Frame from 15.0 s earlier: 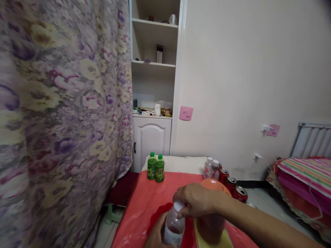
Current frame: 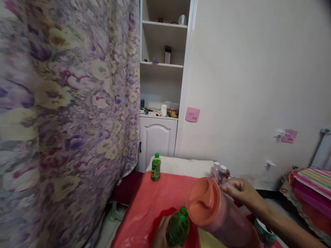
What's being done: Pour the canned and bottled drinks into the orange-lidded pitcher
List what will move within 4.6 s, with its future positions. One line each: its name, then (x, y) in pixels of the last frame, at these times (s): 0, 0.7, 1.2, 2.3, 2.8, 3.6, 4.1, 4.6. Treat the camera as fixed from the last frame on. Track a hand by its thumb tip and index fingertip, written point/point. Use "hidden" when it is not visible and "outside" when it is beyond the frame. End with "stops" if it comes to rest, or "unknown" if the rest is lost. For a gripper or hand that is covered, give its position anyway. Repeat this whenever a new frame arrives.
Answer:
orange-lidded pitcher: (223, 217) (222, 215) (222, 214) (220, 212) stops
right hand: (220, 185)/(235, 195) (215, 184)/(231, 191) (213, 183)/(230, 188) (209, 181)/(228, 186) stops

